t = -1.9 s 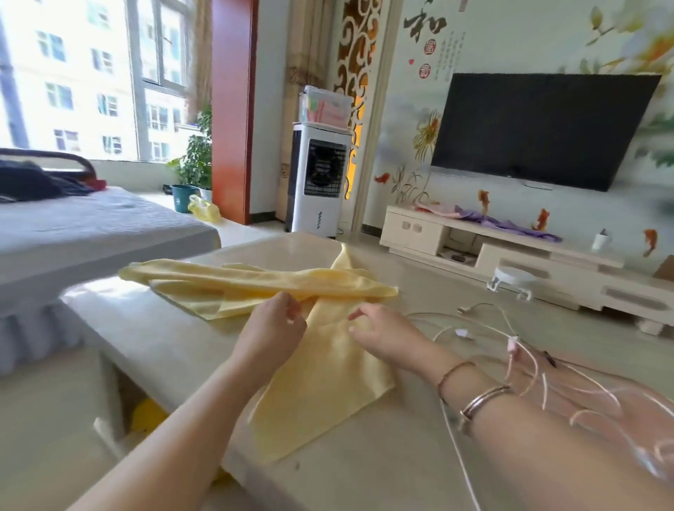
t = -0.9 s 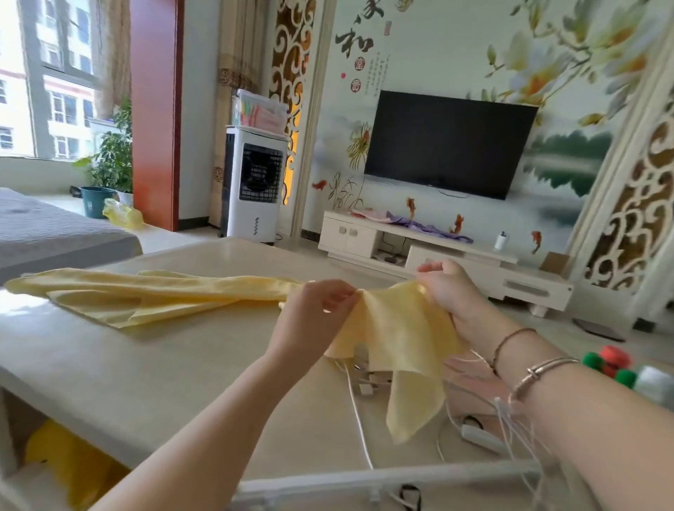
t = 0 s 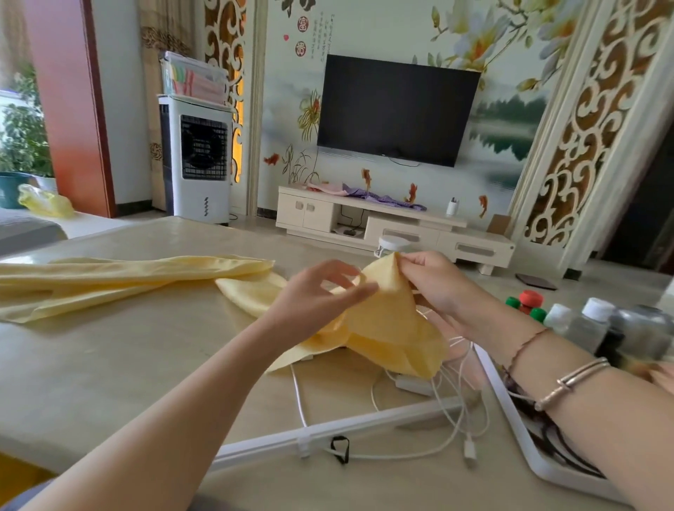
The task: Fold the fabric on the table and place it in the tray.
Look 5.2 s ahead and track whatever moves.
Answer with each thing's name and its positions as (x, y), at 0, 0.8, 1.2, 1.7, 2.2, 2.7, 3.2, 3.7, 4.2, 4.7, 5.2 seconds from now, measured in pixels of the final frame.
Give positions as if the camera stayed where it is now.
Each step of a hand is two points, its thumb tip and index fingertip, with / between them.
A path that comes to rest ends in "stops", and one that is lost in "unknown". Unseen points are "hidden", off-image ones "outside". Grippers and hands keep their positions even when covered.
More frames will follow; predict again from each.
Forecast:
yellow satin cloth: (374, 321) (384, 337) (380, 348) (369, 281) (363, 240) (343, 327) (305, 346) (291, 338) (285, 335) (296, 337) (306, 321)
left hand: (376, 286)/(363, 276) (414, 302)/(396, 258) (302, 258)/(290, 278) (318, 212)/(321, 208) (235, 219)/(254, 224) (220, 295)/(219, 317) (189, 310)/(183, 304) (189, 290)/(181, 297) (232, 299)/(213, 293) (216, 381)/(249, 350) (184, 323)/(195, 303)
right hand: (386, 253)/(373, 277) (451, 282)/(450, 241) (482, 282)/(482, 298) (455, 199)/(432, 199) (484, 251)/(460, 236) (467, 328)/(471, 340) (417, 306)/(418, 313) (402, 299)/(404, 304) (352, 344)/(343, 310) (382, 365)/(363, 337) (430, 328)/(422, 342)

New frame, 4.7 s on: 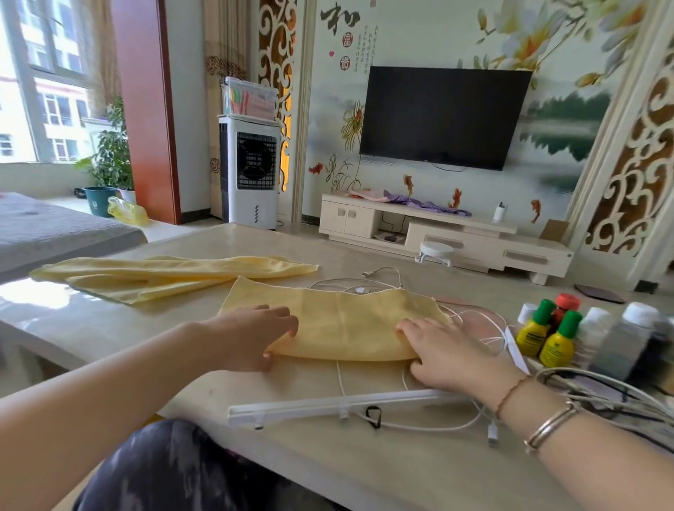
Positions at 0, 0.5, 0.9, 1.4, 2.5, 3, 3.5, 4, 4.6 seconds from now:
yellow satin cloth: (337, 325) (346, 310) (336, 312) (328, 312) (324, 309) (307, 307) (277, 310) (306, 298) (337, 306)
left hand: (272, 355)/(298, 333) (248, 306)/(256, 291) (233, 289)/(230, 292) (235, 289)/(229, 270) (383, 320)/(372, 297) (279, 281)/(281, 275) (233, 301)/(206, 298) (308, 259)/(299, 252) (323, 308)/(338, 283)
right hand: (414, 353)/(397, 328) (460, 321)/(451, 334) (434, 306)/(431, 308) (421, 300)/(426, 298) (430, 312)/(436, 315) (325, 269)/(331, 269) (299, 306)/(309, 294) (324, 297)/(323, 299) (347, 299)/(370, 299)

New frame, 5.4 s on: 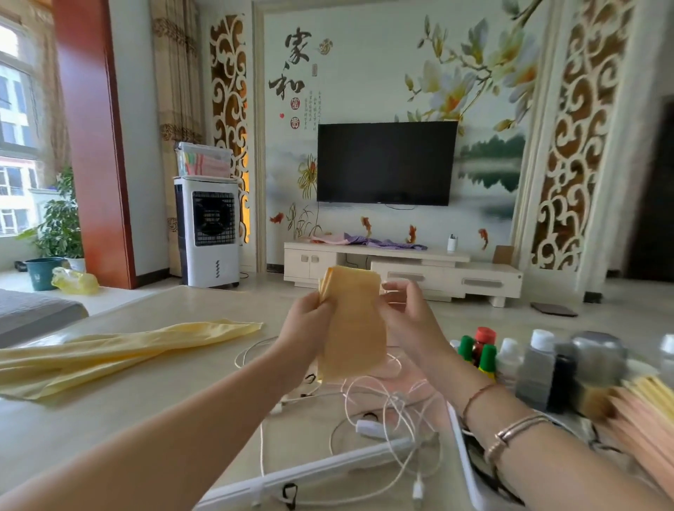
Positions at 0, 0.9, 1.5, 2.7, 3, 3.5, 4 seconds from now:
yellow satin cloth: (351, 321) outside outside hidden hidden hidden hidden
yellow satin cloth: (100, 355) (100, 355) (100, 355) (100, 355) (102, 346) (172, 383) (278, 372)
left hand: (330, 303)/(345, 306) outside (629, 389)/(636, 391) (125, 368)/(120, 347) (114, 355)/(124, 355) (243, 340)/(248, 321) (259, 402)/(267, 367)
right hand: (372, 293)/(380, 284) outside outside/(653, 366) (205, 379)/(208, 354) (189, 377)/(195, 356) (261, 333)/(263, 341) (364, 392)/(352, 360)

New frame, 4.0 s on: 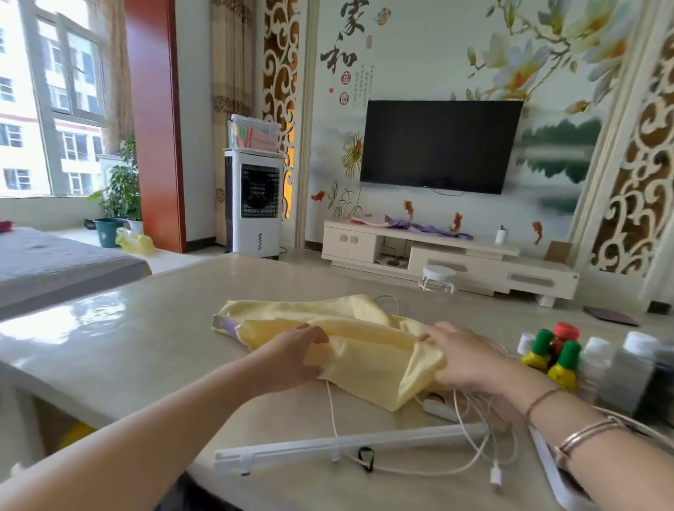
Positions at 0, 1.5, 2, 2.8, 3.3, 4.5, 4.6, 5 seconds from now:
yellow satin cloth: (342, 342) (359, 331) (351, 329) (395, 323) (393, 327) (375, 269) (384, 207) (372, 262)
small pink cylindrical gadget: (230, 326) (244, 319) (231, 309) (223, 342) stops
left hand: (322, 369)/(328, 337) (248, 326)/(236, 314) (237, 315)/(221, 310) (347, 324)/(340, 300) (368, 263)/(376, 272) (306, 225)/(320, 223) (300, 176)/(316, 156) (288, 272)/(299, 278)
right hand: (427, 373)/(413, 340) (310, 312)/(297, 308) (360, 304)/(360, 295) (428, 271)/(419, 270) (429, 272)/(437, 274) (447, 214)/(436, 193) (462, 185)/(450, 143) (479, 268)/(459, 258)

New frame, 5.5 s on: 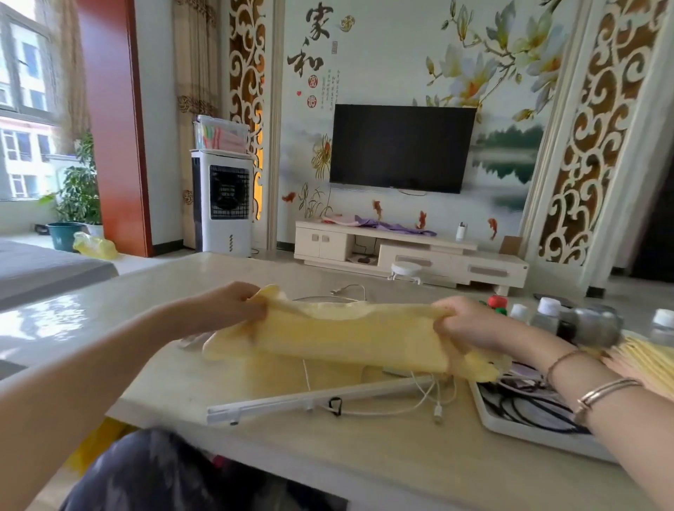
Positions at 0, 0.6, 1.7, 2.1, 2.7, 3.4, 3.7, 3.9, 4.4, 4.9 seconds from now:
yellow satin cloth: (353, 335) (341, 353) (345, 346) (341, 336) (336, 351) (342, 351) (322, 350) (322, 349) (324, 349) (295, 352)
left hand: (264, 310)/(269, 318) (265, 310)/(261, 314) (292, 379)/(297, 353) (264, 342)/(271, 350) (263, 330)/(258, 330) (349, 341)/(360, 331) (377, 360)/(369, 329) (380, 364)/(369, 331) (333, 316)/(331, 307) (257, 343)/(249, 330)
right hand: (431, 328)/(427, 335) (419, 308)/(413, 314) (406, 392)/(379, 342) (417, 353)/(410, 367) (408, 321)/(407, 327) (401, 343)/(395, 327) (437, 359)/(414, 330) (441, 349)/(422, 341) (366, 318)/(342, 299) (324, 314)/(324, 305)

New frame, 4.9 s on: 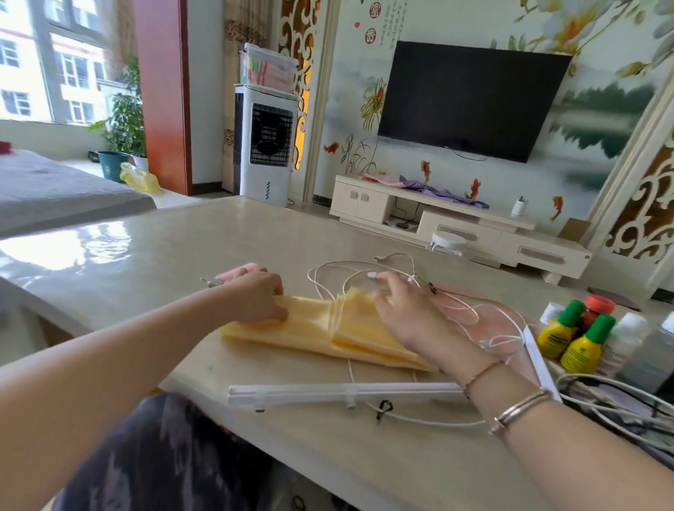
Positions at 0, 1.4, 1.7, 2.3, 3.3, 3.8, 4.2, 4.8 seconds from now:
yellow satin cloth: (332, 327) (376, 332) (385, 332) (386, 327) outside outside outside outside
left hand: (290, 309)/(282, 293) (373, 292)/(380, 282) (398, 334)/(393, 311) (426, 366)/(415, 311) outside outside outside (600, 334)/(612, 333)
right hand: (373, 290)/(373, 277) (409, 321)/(421, 306) (422, 333)/(437, 312) (435, 320)/(436, 302) outside outside outside (660, 339)/(635, 330)

